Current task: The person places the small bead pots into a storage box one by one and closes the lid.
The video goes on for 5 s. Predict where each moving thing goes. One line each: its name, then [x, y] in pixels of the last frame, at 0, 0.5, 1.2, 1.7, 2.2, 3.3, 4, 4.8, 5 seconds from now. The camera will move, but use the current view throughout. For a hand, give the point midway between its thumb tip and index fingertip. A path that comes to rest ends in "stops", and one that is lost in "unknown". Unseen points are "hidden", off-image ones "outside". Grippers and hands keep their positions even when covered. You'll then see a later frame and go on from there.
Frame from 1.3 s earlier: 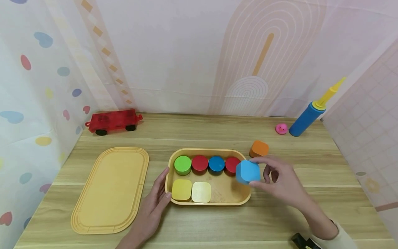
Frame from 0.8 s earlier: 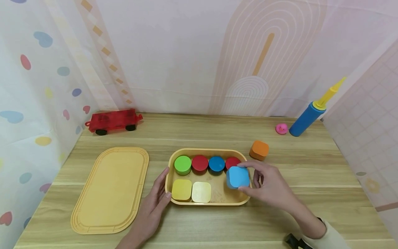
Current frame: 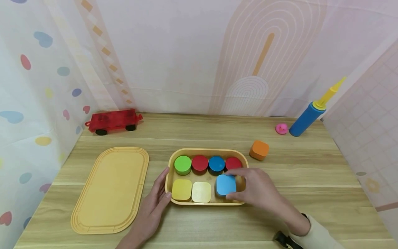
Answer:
right hand: [216, 186] [212, 187] [211, 188] [212, 187] [213, 186] [225, 176] [241, 160] [256, 146] [256, 146]

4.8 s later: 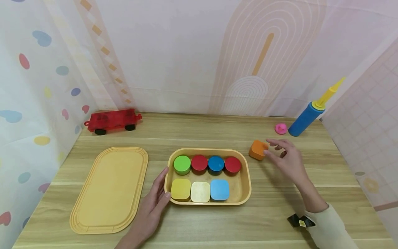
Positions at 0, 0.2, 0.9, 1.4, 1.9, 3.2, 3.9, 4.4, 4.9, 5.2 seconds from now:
orange square bead pot: [258, 149] [258, 149] [258, 149] [259, 151] [261, 151] [243, 164] [238, 174] [238, 179] [237, 184] [236, 186]
right hand: [255, 146] [256, 146] [252, 148] [251, 150] [252, 150] [235, 164] [230, 174] [229, 179] [227, 183] [227, 185]

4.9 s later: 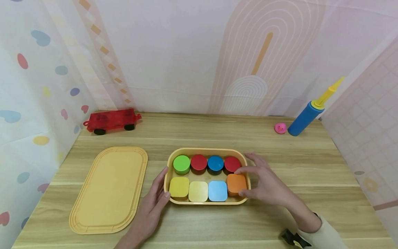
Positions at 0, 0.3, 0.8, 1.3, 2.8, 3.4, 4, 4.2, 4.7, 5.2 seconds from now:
left hand: [161, 178] [161, 178] [161, 177] [161, 177] [110, 173] [69, 175] [77, 182] [76, 183] [74, 187] [71, 184]
right hand: [227, 183] [226, 185] [225, 183] [227, 179] [237, 171] stops

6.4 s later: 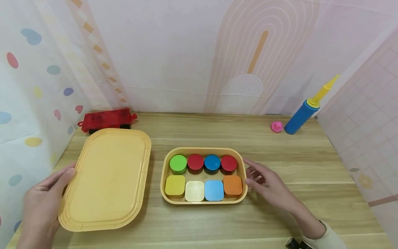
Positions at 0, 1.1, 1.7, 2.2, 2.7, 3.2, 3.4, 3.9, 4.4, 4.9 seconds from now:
yellow storage box lid: [107, 179] [185, 193] [197, 194] [211, 172] [218, 154] [216, 155] [216, 154] [212, 147] [212, 141] [213, 139]
left hand: [71, 163] [162, 155] [178, 156] [160, 145] [155, 152] [158, 152] [157, 152] [155, 151] [152, 148] [145, 144]
right hand: [234, 168] [226, 153] [226, 157] [241, 149] [249, 147] [249, 149] [249, 151] [249, 146] stops

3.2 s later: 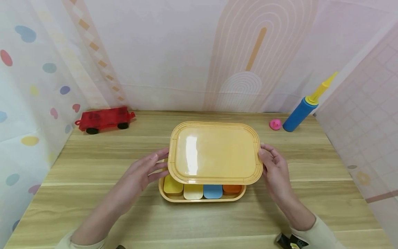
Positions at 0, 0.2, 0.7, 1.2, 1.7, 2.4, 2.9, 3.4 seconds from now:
yellow storage box lid: [215, 153] [214, 152] [211, 145] [211, 139] [211, 137] [204, 154] [202, 165] [203, 170]
left hand: [157, 151] [156, 151] [154, 150] [150, 146] [143, 143] [146, 161] [150, 174] [153, 180]
right hand: [248, 146] [248, 148] [248, 144] [249, 145] [250, 145] [241, 157] [236, 168] [235, 173]

